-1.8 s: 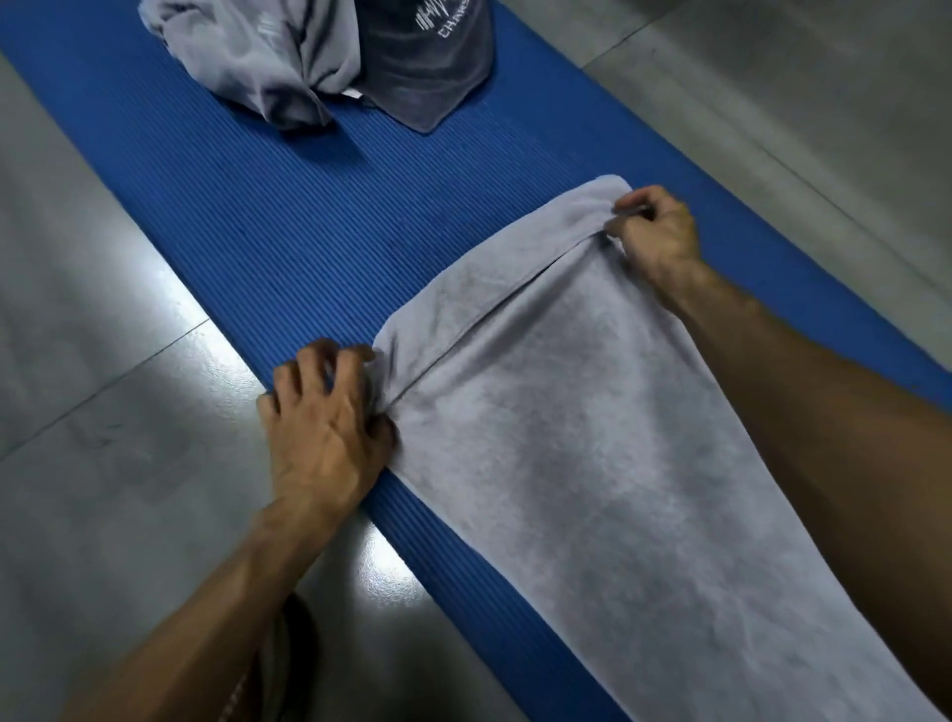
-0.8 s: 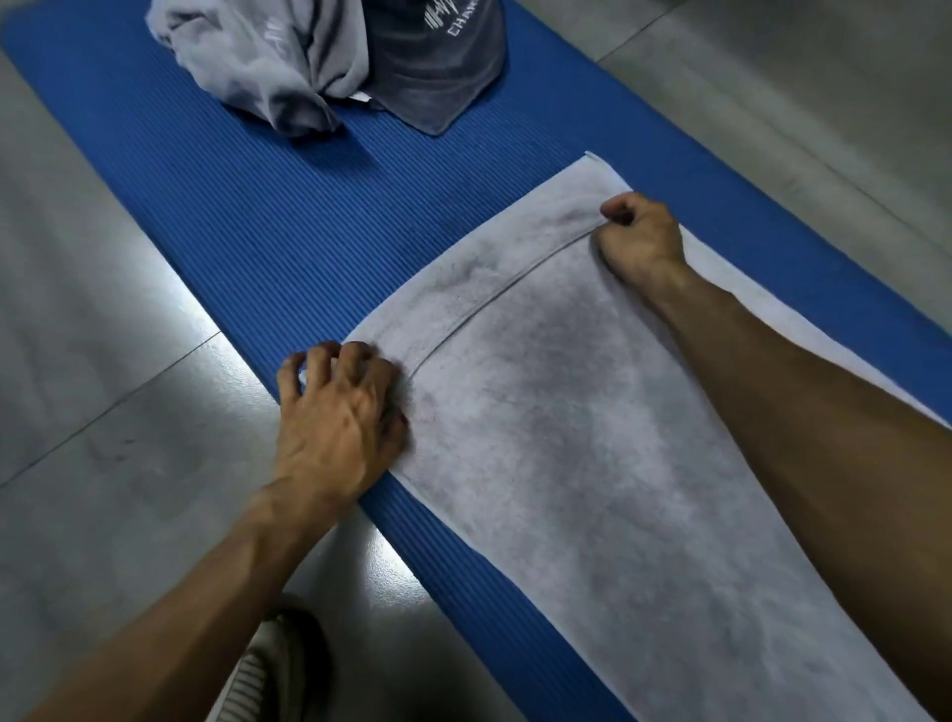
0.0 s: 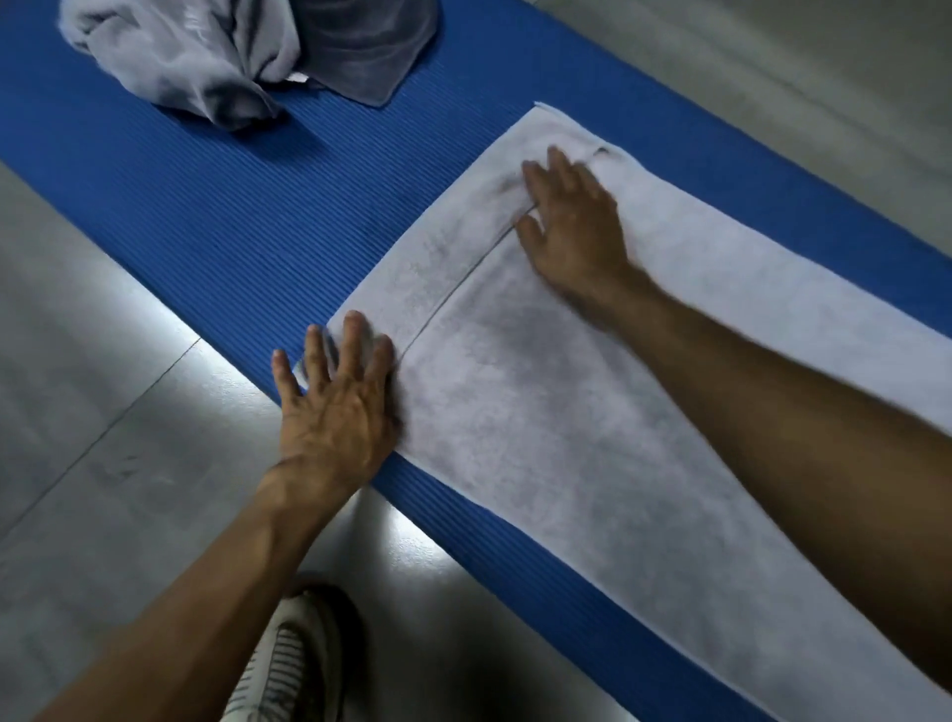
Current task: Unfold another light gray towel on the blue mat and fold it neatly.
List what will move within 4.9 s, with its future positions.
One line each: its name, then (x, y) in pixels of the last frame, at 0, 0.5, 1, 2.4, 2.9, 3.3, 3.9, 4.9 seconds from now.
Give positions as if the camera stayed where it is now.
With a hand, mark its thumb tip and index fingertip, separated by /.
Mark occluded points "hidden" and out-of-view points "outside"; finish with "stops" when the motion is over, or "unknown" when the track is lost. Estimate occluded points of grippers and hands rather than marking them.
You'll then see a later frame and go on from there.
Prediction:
light gray towel: (684, 484) (684, 484) (684, 484) (684, 484) (674, 493) (665, 492) (830, 484) (909, 621)
left hand: (402, 401)/(396, 325) (600, 555)/(614, 492) outside/(731, 680) (529, 544)/(537, 493) (387, 442)/(377, 394) (392, 399)/(381, 375) (541, 522)/(548, 498) outside
right hand: (521, 215)/(533, 168) (776, 673)/(777, 615) outside (692, 442)/(690, 403) (566, 219)/(571, 187) (549, 204)/(545, 175) (617, 244)/(607, 249) outside

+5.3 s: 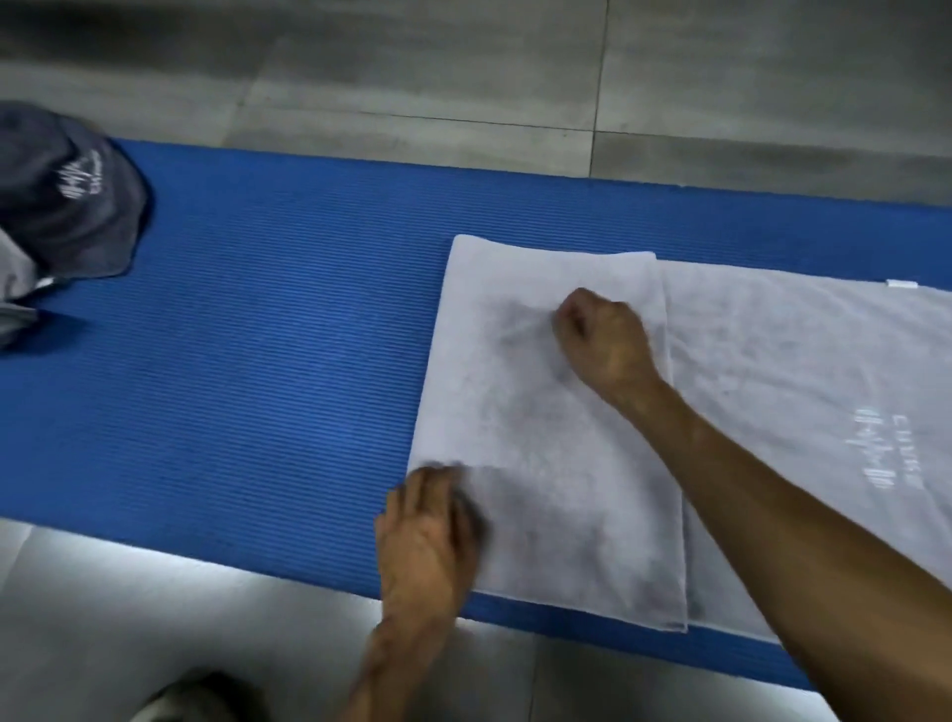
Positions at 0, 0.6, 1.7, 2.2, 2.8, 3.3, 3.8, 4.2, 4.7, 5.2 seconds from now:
light gray towel: (625, 454) (507, 434) (525, 416) (581, 418) (586, 425) (587, 415) (587, 415) (587, 415) (587, 415) (606, 421)
left hand: (460, 509)/(457, 476) (301, 510)/(290, 501) (611, 595)/(620, 574) (805, 596)/(809, 590) (889, 596)/(895, 590) (603, 389)/(601, 360) (541, 301)/(532, 264) (475, 547)/(472, 494) (430, 532)/(436, 503) (411, 538)/(409, 535)
right hand: (561, 311)/(567, 323) (343, 309)/(357, 331) (556, 244)/(555, 225) (758, 258)/(747, 242) (777, 279)/(772, 261) (675, 370)/(685, 336) (655, 375)/(679, 335) (659, 370)/(678, 332) (778, 609)/(816, 587) (808, 595)/(818, 605)

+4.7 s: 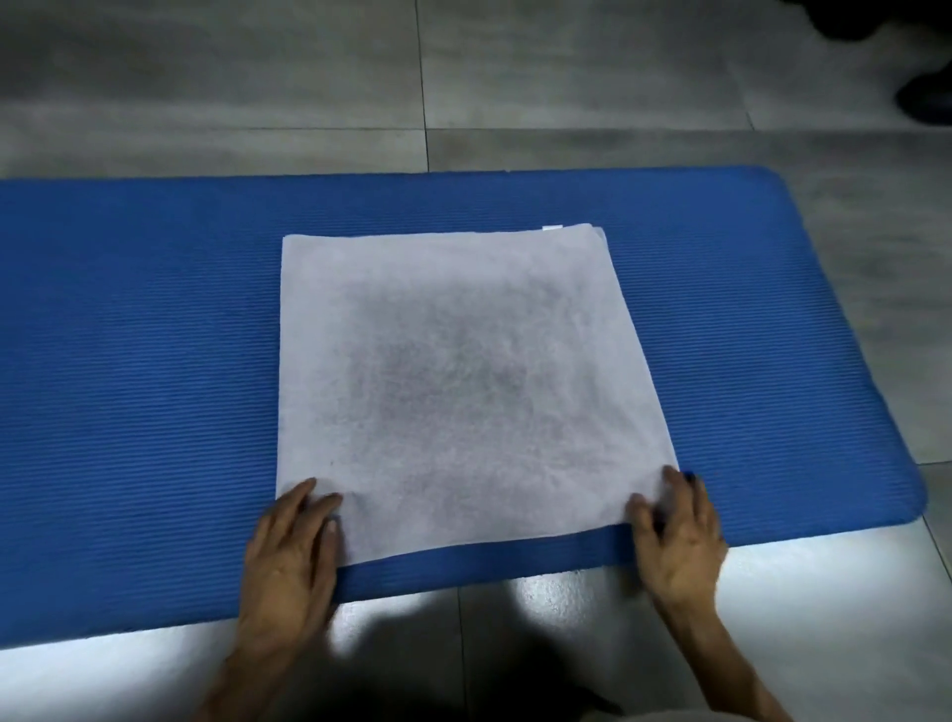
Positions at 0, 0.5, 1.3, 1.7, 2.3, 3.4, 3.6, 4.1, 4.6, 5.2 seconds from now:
light gray towel: (464, 387) (481, 387) (468, 378) (470, 377) (470, 450) (472, 446) (475, 418) (462, 413) (489, 404) (577, 399)
left hand: (333, 526)/(336, 499) (315, 538)/(315, 537) (247, 393)/(276, 405) (312, 542)/(340, 475) (324, 620)/(341, 576) (259, 460)/(261, 465) (259, 373)/(264, 375) (301, 430)/(268, 416) (347, 434)/(334, 410) (476, 471)/(484, 442)
right hand: (634, 501)/(661, 477) (648, 482)/(659, 489) (691, 366)/(654, 375) (630, 482)/(619, 440) (651, 528)/(633, 504) (662, 427)/(654, 426) (642, 342)/(634, 338) (602, 399)/(593, 374) (379, 424)/(392, 392) (644, 359)/(627, 327)

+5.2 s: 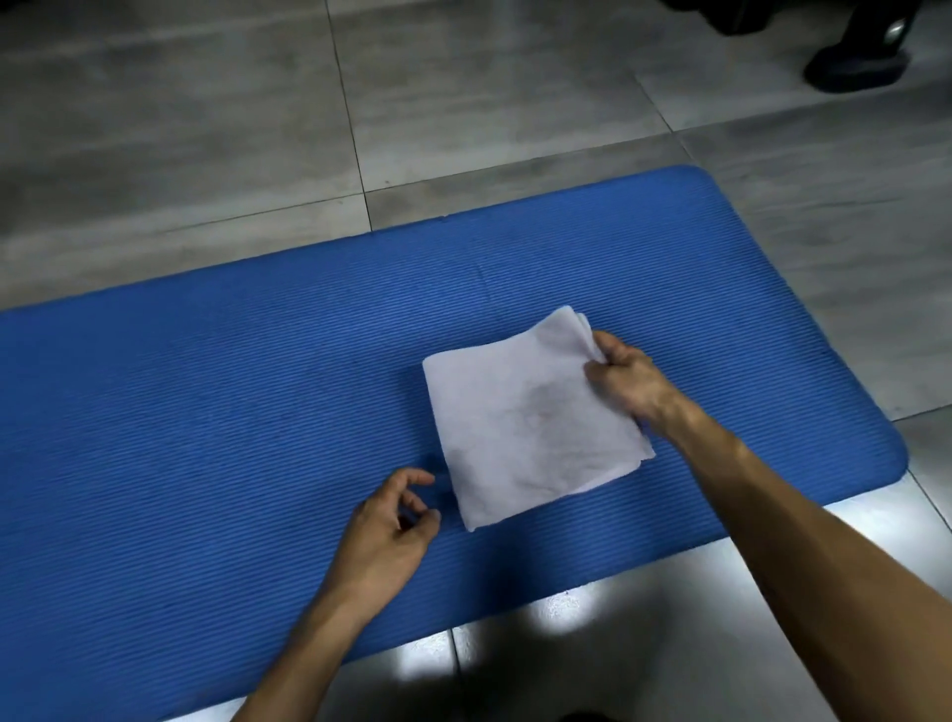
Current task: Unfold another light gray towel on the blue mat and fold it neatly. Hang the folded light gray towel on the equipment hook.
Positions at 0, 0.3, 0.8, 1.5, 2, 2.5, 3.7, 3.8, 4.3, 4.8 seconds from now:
light gray towel: (531, 420) (520, 422) (520, 422) (524, 416) (470, 267) hidden hidden hidden hidden hidden
left hand: (438, 509)/(440, 480) (482, 516)/(489, 473) (484, 428)/(478, 410) (416, 519)/(424, 494) (218, 418)/(256, 391) unknown
right hand: (587, 369)/(566, 341) (557, 402)/(558, 367) (551, 405)/(555, 363) (500, 521)/(491, 480) (543, 239)/(527, 182) unknown

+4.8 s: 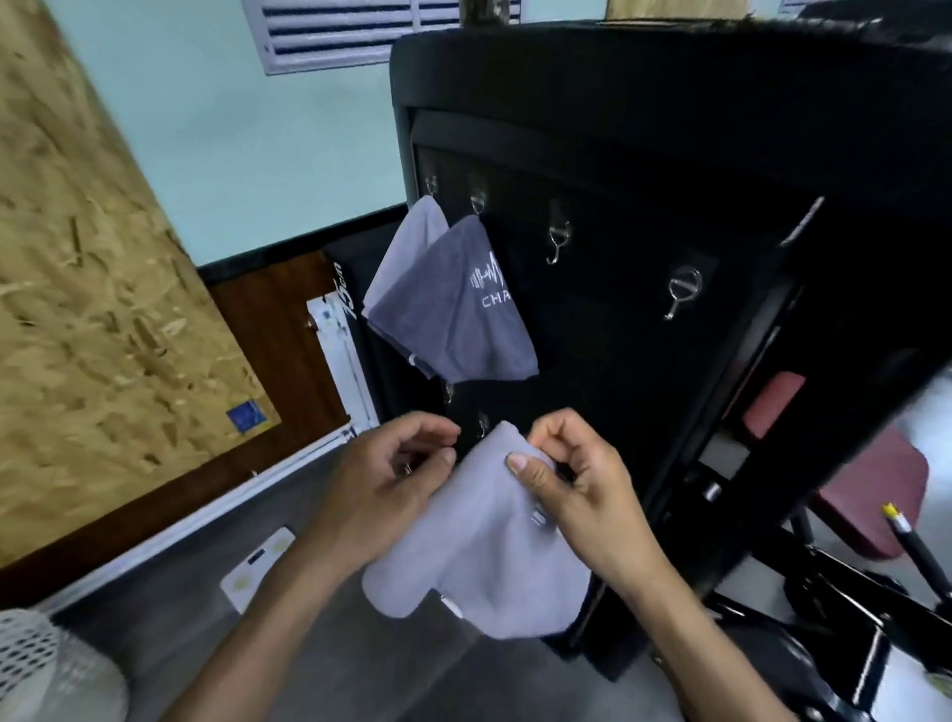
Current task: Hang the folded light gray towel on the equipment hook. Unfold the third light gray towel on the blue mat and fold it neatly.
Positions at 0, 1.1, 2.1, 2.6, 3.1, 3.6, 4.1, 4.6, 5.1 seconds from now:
light gray towel: (483, 543) (529, 368) (545, 384) stops
left hand: (456, 453)/(465, 433) (540, 277)/(544, 271) (486, 660)/(509, 639) outside unknown
right hand: (509, 457)/(532, 464) (566, 269)/(564, 255) outside outside unknown

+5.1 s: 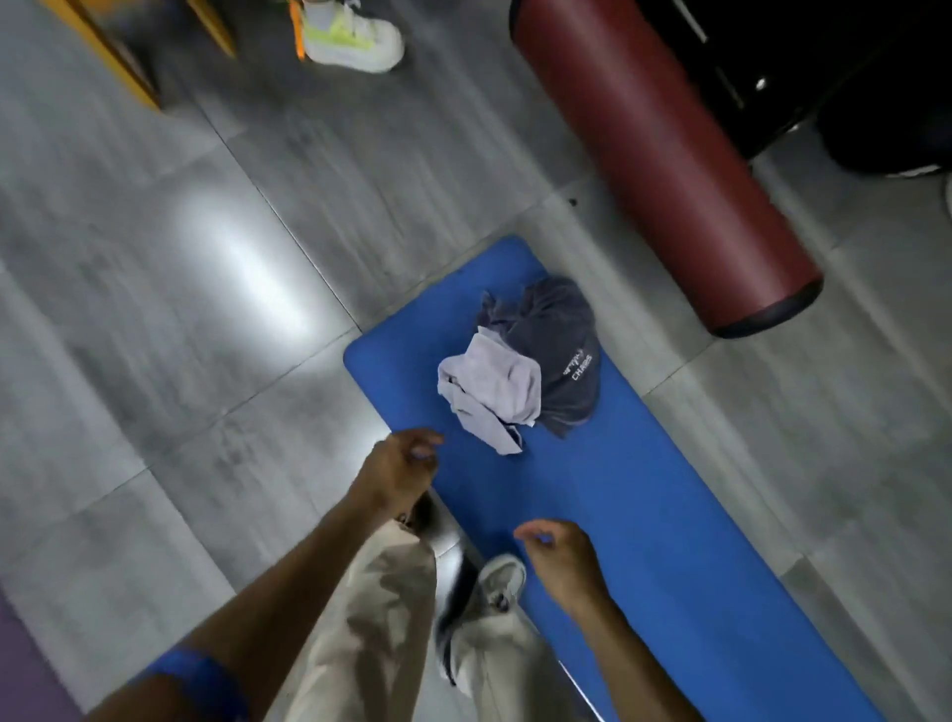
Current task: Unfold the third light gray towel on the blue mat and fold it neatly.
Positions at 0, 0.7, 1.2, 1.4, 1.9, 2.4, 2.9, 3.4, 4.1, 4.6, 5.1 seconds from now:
light gray towel: (489, 387) (499, 386) (792, 644) outside hidden hidden hidden hidden hidden hidden hidden
left hand: (420, 459)/(440, 448) (452, 441)/(460, 432) outside outside unknown
right hand: (526, 542)/(511, 537) (512, 461)/(507, 454) outside unknown

